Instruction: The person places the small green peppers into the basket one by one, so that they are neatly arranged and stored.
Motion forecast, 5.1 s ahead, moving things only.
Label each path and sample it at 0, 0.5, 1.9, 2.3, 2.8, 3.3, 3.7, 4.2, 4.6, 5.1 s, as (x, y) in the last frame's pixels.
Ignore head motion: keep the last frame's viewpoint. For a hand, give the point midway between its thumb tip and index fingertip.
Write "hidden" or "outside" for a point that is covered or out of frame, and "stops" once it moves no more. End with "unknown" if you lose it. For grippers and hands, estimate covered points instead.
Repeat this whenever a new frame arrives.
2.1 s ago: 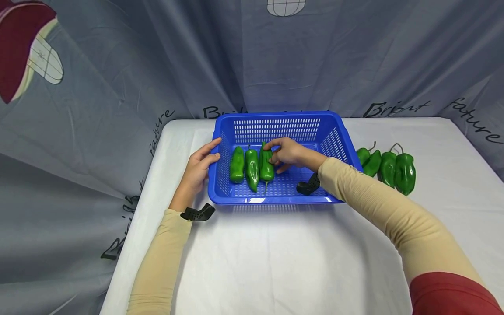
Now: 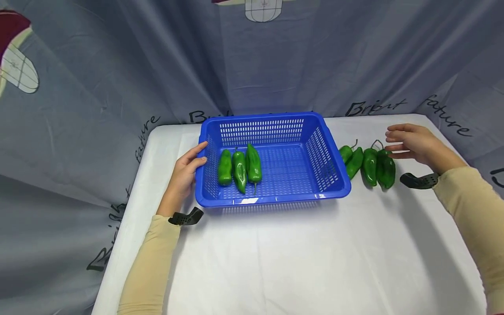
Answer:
small green pepper: (386, 169) (386, 169) (385, 167) (385, 167) (386, 156) (368, 139) (342, 135) (313, 142) (289, 150) (278, 155)
right hand: (395, 129) (409, 141) (394, 154) (396, 155) (396, 142) (376, 124) (350, 121) (318, 126) (292, 136) (281, 142)

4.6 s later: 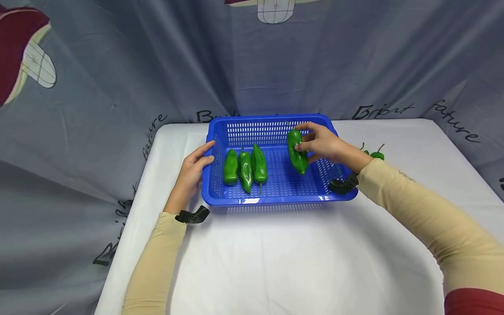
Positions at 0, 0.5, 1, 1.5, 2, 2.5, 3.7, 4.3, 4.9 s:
small green pepper: (297, 151) (286, 156) (278, 163) (276, 164) (272, 167) stops
right hand: (300, 138) (288, 144) (281, 151) (279, 155) (276, 156) (282, 153) (367, 129) (393, 145) (395, 156)

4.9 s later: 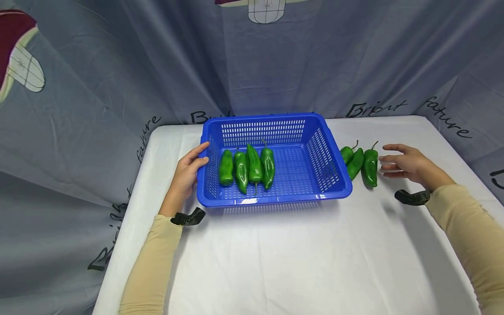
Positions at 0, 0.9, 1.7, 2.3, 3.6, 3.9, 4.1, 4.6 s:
small green pepper: (370, 167) (370, 168) (369, 166) (369, 166) (367, 145) (355, 138) (341, 136) (310, 146)
right hand: (388, 153) (382, 155) (376, 153) (379, 153) (372, 129) (360, 122) (347, 119) (313, 129)

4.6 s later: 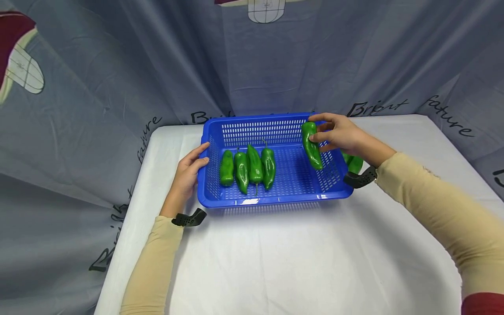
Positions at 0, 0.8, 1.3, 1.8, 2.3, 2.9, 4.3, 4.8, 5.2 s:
small green pepper: (311, 145) (289, 155) (286, 159) (283, 163) stops
right hand: (314, 129) (292, 140) (288, 146) (285, 151) (285, 153) (284, 154) (377, 126) (379, 143) (373, 150)

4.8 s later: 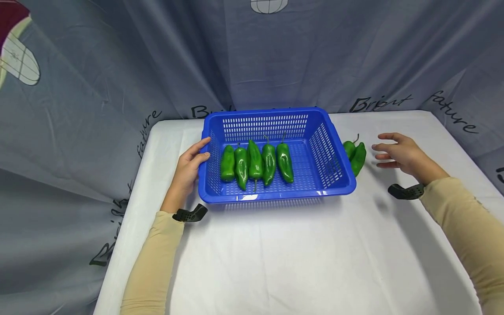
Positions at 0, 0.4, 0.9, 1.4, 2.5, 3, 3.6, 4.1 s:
small green pepper: (358, 159) (358, 159) (360, 160) (360, 160) (363, 163) (369, 137) (334, 131) (312, 137)
right hand: (382, 140) (376, 147) (369, 150) (363, 149) (371, 149) (376, 124) (337, 117) (314, 124)

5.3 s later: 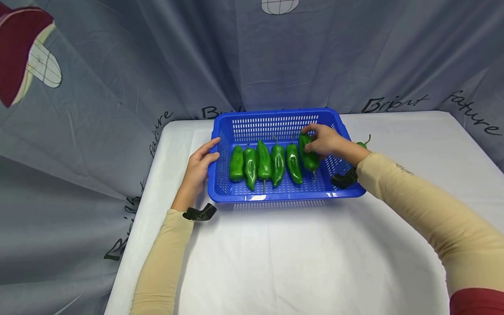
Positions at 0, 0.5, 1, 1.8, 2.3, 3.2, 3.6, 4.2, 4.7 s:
right hand: (309, 141) (306, 145) (307, 148) (309, 144) (342, 113) (386, 131) (380, 140) (369, 144) (359, 143)

